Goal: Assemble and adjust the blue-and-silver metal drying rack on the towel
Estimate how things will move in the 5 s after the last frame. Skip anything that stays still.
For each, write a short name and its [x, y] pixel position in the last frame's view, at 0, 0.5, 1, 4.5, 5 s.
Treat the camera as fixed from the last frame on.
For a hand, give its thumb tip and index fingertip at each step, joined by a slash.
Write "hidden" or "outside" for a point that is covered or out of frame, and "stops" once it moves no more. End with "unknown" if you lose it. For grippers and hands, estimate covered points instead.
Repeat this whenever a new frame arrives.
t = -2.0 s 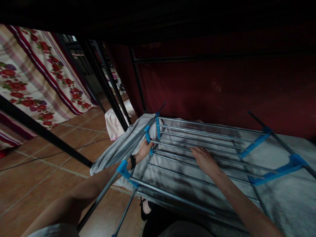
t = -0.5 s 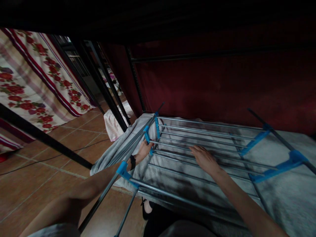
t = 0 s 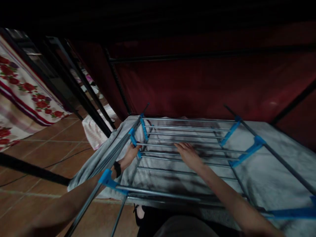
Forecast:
right hand: [180, 152]/[174, 147] [177, 158]/[173, 153] [174, 157]/[171, 156] [240, 163]/[237, 156] [241, 162]/[237, 156]

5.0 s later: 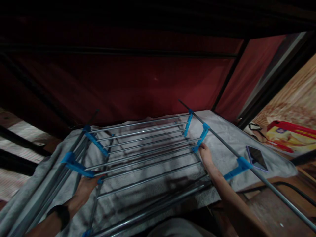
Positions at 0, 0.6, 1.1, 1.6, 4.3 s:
silver metal rod: [152, 177] [152, 177] [152, 177] [157, 183] [143, 156]
left hand: [107, 171]/[104, 174] [101, 176]/[102, 176] unknown

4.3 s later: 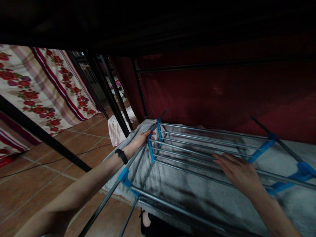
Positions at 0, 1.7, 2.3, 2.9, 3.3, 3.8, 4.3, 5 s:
blue-and-silver metal drying rack: [200, 168] [195, 156] [198, 155] [196, 157] [195, 158] [197, 159] [192, 161] [196, 165]
silver metal rod: [210, 157] [203, 148] [206, 147] [200, 146] [199, 147] [198, 146] [194, 146] [204, 151]
left hand: [150, 130]/[154, 135] [307, 172]/[292, 169] [301, 171]/[289, 169] [287, 169]/[281, 172] [284, 170]/[281, 173] [282, 172]/[282, 172] [283, 171]/[281, 171] [234, 193]/[242, 197]
right hand: [217, 163]/[213, 155] [232, 174]/[222, 169] [291, 172]/[284, 163] [287, 169]/[280, 165] [285, 169]/[278, 164] [285, 169]/[279, 164] [285, 173]/[279, 168] [267, 185]/[273, 181]

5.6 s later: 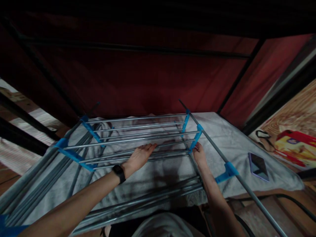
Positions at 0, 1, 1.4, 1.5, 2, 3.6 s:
blue-and-silver metal drying rack: [146, 151] [144, 153] [143, 155] [143, 155] [141, 155] [134, 157]
left hand: [147, 152]/[157, 146] [147, 156]/[156, 150] [128, 167]/[132, 168] [114, 172]/[117, 173] [87, 170]/[85, 165] unknown
right hand: [193, 149]/[193, 142] [187, 153]/[186, 152] [149, 152]/[142, 149] [140, 153]/[135, 150] [114, 159]/[108, 157] [83, 161]/[89, 160]

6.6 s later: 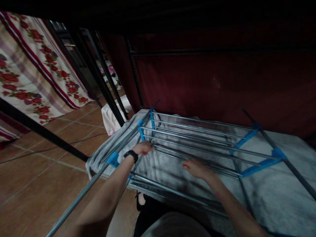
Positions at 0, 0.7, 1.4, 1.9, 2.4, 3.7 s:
silver metal rod: [193, 156] [185, 153] [184, 151] stops
left hand: [155, 149]/[151, 152] [214, 169]/[219, 164] [221, 163]/[225, 161] [221, 164]/[225, 161] [221, 163]/[226, 162] [214, 164]/[218, 158]
right hand: [185, 166]/[184, 171] [254, 183]/[262, 178] [246, 172]/[245, 166] [248, 173]/[246, 169] [248, 173]/[245, 169] [243, 171]/[242, 165]

